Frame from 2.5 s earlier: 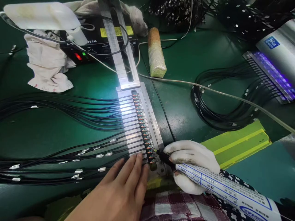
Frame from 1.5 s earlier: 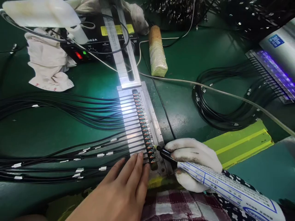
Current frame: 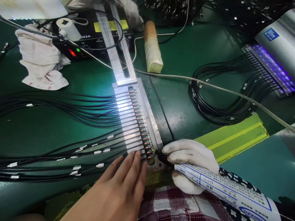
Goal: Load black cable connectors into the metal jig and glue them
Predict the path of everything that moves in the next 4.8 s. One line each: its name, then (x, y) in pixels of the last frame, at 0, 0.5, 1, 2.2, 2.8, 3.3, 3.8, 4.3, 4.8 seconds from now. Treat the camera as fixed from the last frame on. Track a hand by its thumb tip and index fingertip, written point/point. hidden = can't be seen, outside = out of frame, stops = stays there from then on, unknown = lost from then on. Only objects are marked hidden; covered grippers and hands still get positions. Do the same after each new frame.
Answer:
white glue tube with black nozzle: (220, 187) (220, 185) (217, 182) (221, 195) (224, 197) (221, 194) (230, 209) (225, 203) (229, 207)
left hand: (149, 195)/(150, 167) (149, 196)/(150, 168) (152, 198)/(151, 167) (152, 205)/(151, 174) (150, 208)/(151, 174) (150, 205)/(152, 175) (150, 209)/(153, 177) stops
right hand: (172, 174)/(169, 162) (173, 174)/(170, 162) (171, 170)/(168, 160) (174, 179)/(171, 168) (176, 182)/(172, 171) (173, 178)/(171, 167) (180, 191)/(176, 179) (177, 186)/(173, 175) (178, 192)/(174, 179)

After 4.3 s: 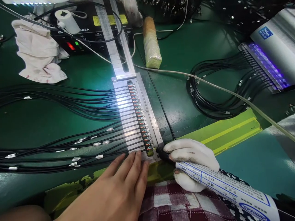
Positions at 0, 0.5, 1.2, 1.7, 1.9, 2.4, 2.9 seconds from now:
left hand: (147, 195)/(151, 167) (148, 195)/(151, 168) (153, 198)/(150, 169) (152, 196)/(151, 166) (151, 198)/(151, 166) (151, 193)/(150, 165) (149, 192)/(150, 165)
right hand: (174, 172)/(171, 161) (176, 178)/(171, 165) (174, 178)/(172, 165) (173, 173)/(170, 161) (173, 171)/(170, 160) (175, 174)/(172, 161) (173, 176)/(172, 163)

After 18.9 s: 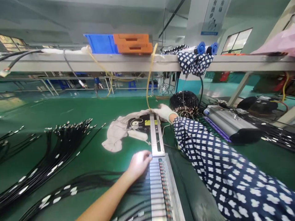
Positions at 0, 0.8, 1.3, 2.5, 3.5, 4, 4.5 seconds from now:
looped bundle of black cables: (74, 187) (66, 200) (66, 198) (70, 197) (74, 196) (71, 198) (72, 201)
left hand: (153, 158)/(150, 156) (114, 189)/(107, 191) (117, 178)/(104, 193) (121, 191)/(122, 191) (126, 196)/(122, 199) (116, 197)/(115, 188) (119, 184)/(109, 195)
right hand: (153, 109)/(154, 107) (169, 160)/(165, 156) stops

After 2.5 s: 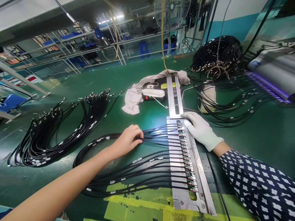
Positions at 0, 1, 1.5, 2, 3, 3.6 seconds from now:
looped bundle of black cables: (104, 140) (108, 141) (106, 144) (97, 155) (66, 220) (72, 207)
left hand: (142, 141)/(142, 140) (146, 143)/(143, 145) (138, 144)/(137, 138) (139, 134)/(133, 142) (161, 159)/(161, 162) (129, 191)/(133, 171)

